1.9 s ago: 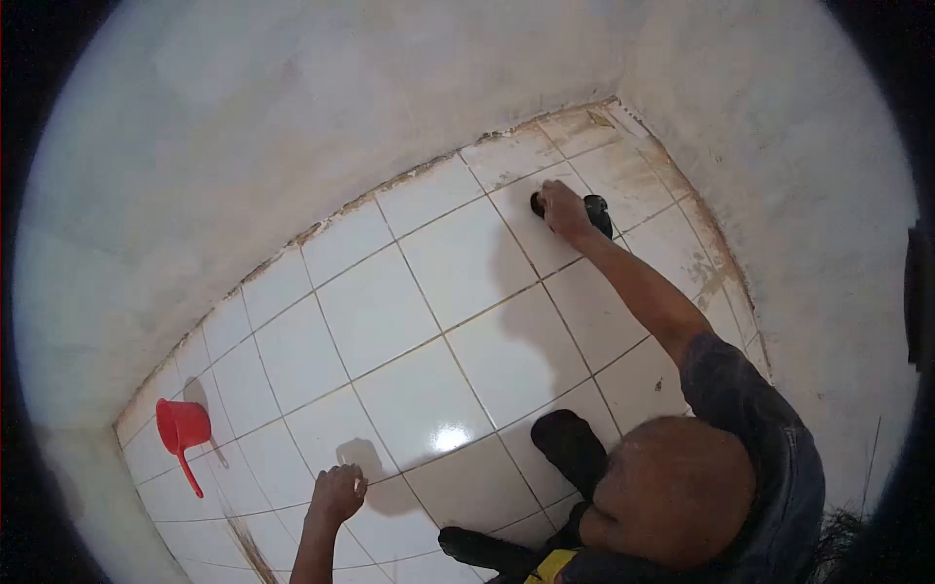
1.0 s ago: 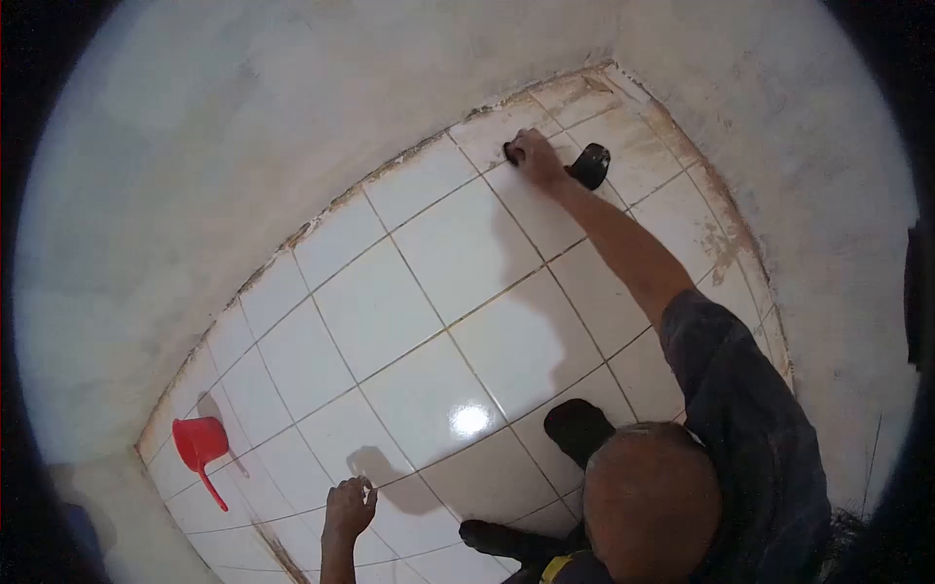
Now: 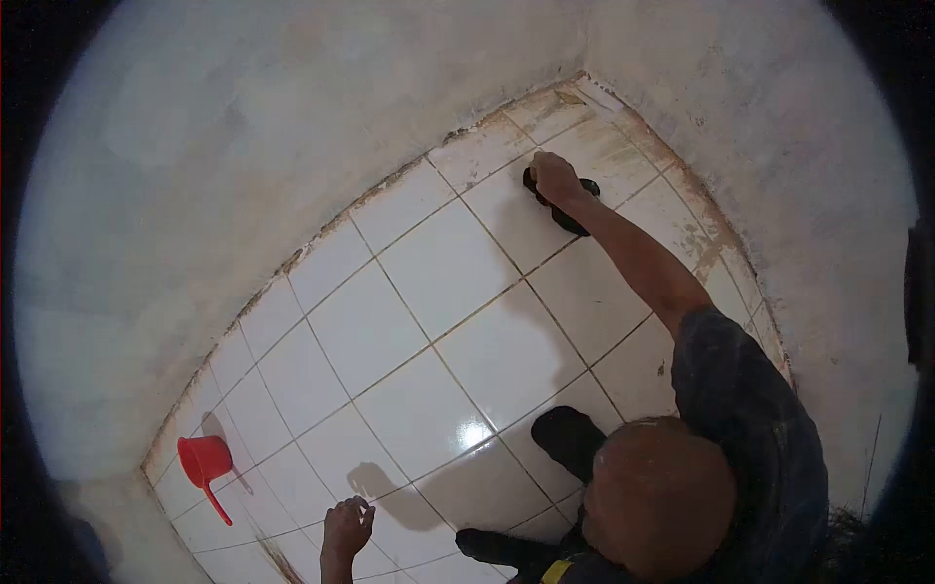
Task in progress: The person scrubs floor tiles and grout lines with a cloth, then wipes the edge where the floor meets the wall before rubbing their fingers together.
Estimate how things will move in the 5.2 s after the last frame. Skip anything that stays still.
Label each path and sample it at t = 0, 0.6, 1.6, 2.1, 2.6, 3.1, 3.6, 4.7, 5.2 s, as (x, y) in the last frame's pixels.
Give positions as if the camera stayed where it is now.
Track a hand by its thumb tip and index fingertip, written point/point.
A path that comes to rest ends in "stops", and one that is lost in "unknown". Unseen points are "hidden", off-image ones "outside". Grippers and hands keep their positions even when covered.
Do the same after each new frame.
black cloth: (565, 213) (563, 216) (592, 243) (586, 214) (593, 224) (608, 244) (596, 228) (593, 216) (601, 228)
right hand: (536, 173)/(536, 170) (536, 177)/(536, 171) (579, 232)/(572, 225) (565, 175)/(564, 173) (567, 185)/(566, 184) (587, 220)/(585, 215) (572, 195)/(572, 195) (558, 179)/(561, 179) (569, 192)/(565, 185)

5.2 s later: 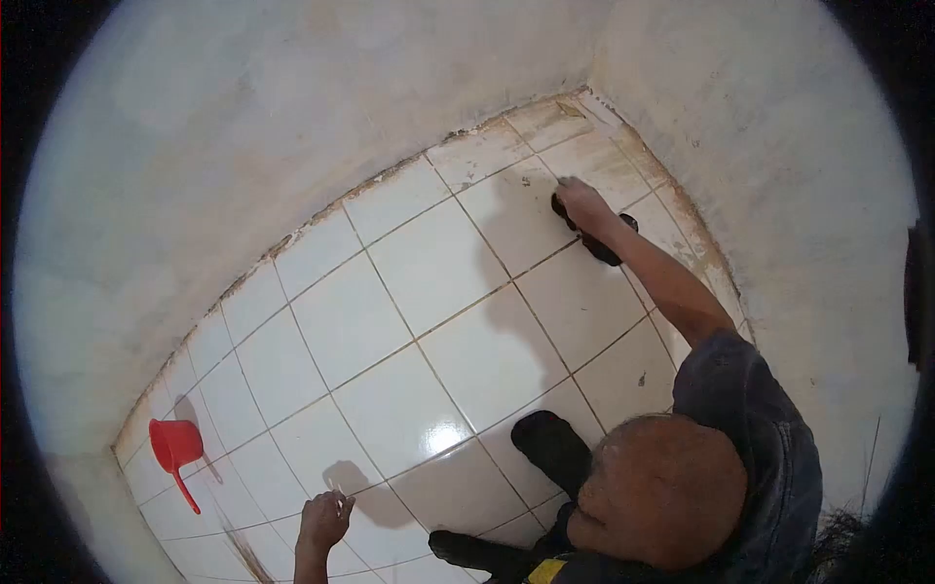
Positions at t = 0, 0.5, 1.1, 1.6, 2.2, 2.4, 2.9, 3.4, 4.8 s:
black cloth: (592, 238) (588, 238) (587, 239) (588, 245) (576, 231) (580, 234) (568, 223) (565, 225) (557, 212)
right hand: (563, 200)/(560, 193) (561, 200)/(561, 200) (557, 195)/(557, 193) (553, 215)/(552, 213) (537, 200)/(531, 189) (542, 206)/(537, 199) (528, 180)/(525, 178) (529, 177)/(525, 174) (532, 167)/(530, 166)

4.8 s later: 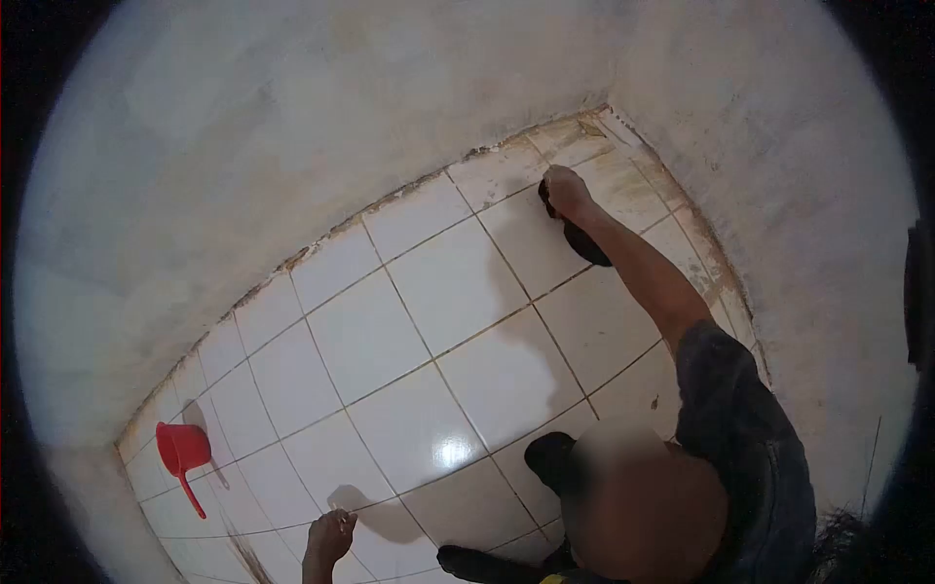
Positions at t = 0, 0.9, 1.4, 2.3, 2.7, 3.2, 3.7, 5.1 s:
black cloth: (577, 234) (574, 233) (566, 231) (555, 238) (566, 237) (567, 231) (584, 258) (581, 257)
left hand: (353, 516)/(346, 521) (349, 525)/(341, 525) (347, 518)/(340, 522) (344, 523)/(337, 528) (348, 536)/(339, 539) (349, 526)/(341, 529) (348, 516)/(339, 522) (355, 520)/(346, 522)
right hand: (553, 188)/(551, 186) (547, 183)/(547, 183) (502, 210)/(498, 200) (541, 197)/(544, 187) (566, 200)/(565, 198) (556, 184)/(559, 185) (569, 211)/(572, 207) (542, 211)/(532, 205)

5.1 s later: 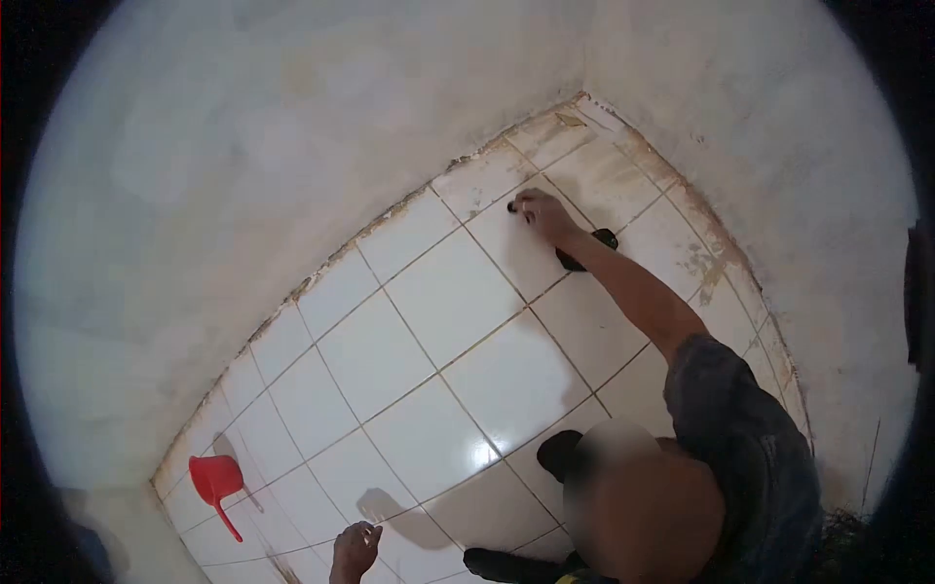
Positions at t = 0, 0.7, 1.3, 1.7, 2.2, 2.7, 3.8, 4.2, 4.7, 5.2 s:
black cloth: (573, 253) (555, 251) (556, 247) (564, 245) (566, 244) (579, 249) (636, 298) (638, 298) (598, 246) (590, 229)
left hand: (379, 530)/(372, 533) (380, 534)/(373, 537) (376, 530)/(368, 534) (376, 541)/(370, 546) (379, 538)/(372, 542) (381, 537)/(372, 540) (377, 535)/(368, 539) (381, 545)/(373, 550) (379, 540)/(372, 545) (376, 549)/(374, 554)
right hand: (527, 212)/(517, 207) (515, 199)/(510, 195) (508, 212)/(499, 205) (509, 227)/(498, 217) (510, 223)/(503, 214) (545, 258)/(533, 245) (605, 267)/(597, 258) (603, 263)/(596, 250) (561, 198)/(551, 190) (517, 201)/(513, 194)

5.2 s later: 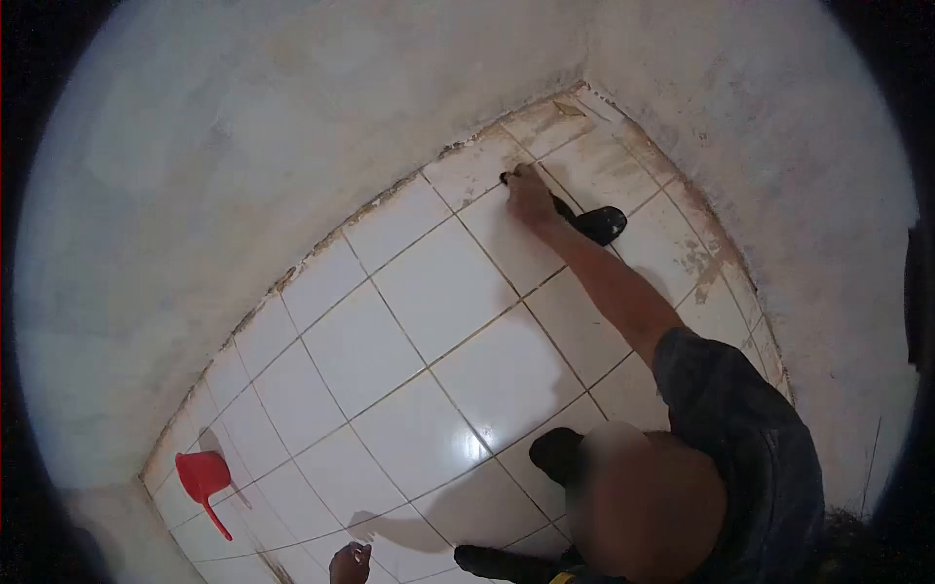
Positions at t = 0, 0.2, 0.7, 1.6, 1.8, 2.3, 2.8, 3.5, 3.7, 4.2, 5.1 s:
black cloth: (587, 222) (536, 231) (582, 191) (586, 199) (588, 201) (590, 201) (619, 264) (576, 222) (572, 221) (610, 239) (517, 178)
left hand: (367, 547)/(365, 552) (370, 543)/(364, 545) (366, 548)/(361, 546) (366, 551)/(365, 557) (365, 549)/(363, 555) (366, 557)/(363, 561) (362, 544)/(356, 548) (371, 554)/(362, 556) (370, 546)/(361, 549) (379, 546)/(371, 549) (381, 564)/(376, 567)
right hand: (512, 191)/(508, 183) (467, 222)/(464, 214) (543, 177)/(537, 169) (538, 180)/(530, 173) (532, 182)/(526, 178) (549, 182)/(541, 177) (573, 257)/(564, 246) (545, 203)/(546, 184) (549, 211)/(549, 184) (625, 264)/(631, 250) (519, 194)/(498, 185)

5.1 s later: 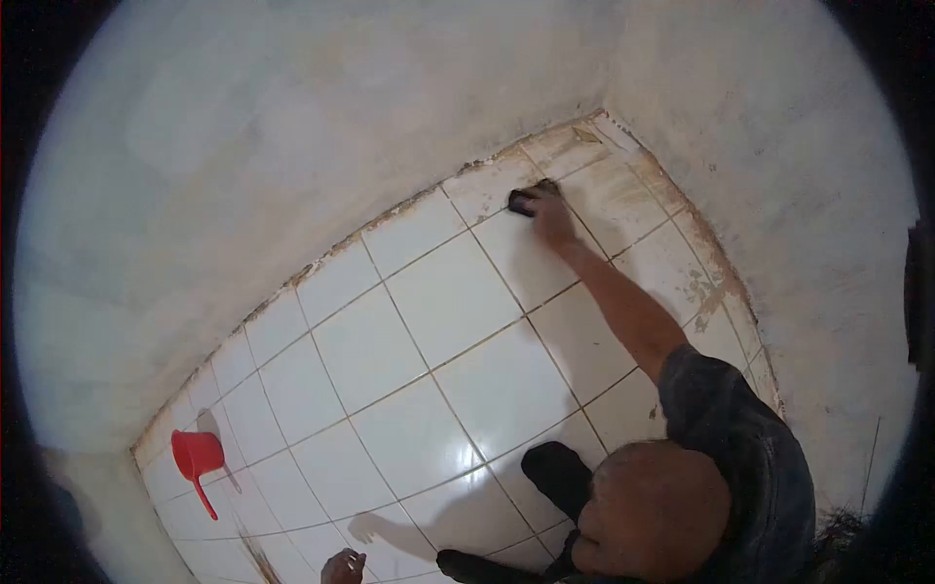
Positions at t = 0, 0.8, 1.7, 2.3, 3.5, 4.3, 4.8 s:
black cloth: (530, 199) (537, 230) (538, 286) (558, 222) (462, 226) (469, 234) (460, 237)
left hand: (363, 558)/(358, 560) (282, 453)/(271, 446) (399, 213)/(394, 209) (365, 272)/(363, 265) (385, 281)/(377, 269) stops
right hand: (532, 214)/(513, 204) (542, 233)/(532, 230) (566, 273)/(555, 259) (570, 243)/(560, 209) (462, 235)/(453, 220) (473, 245)/(464, 230) (465, 238)/(458, 231)

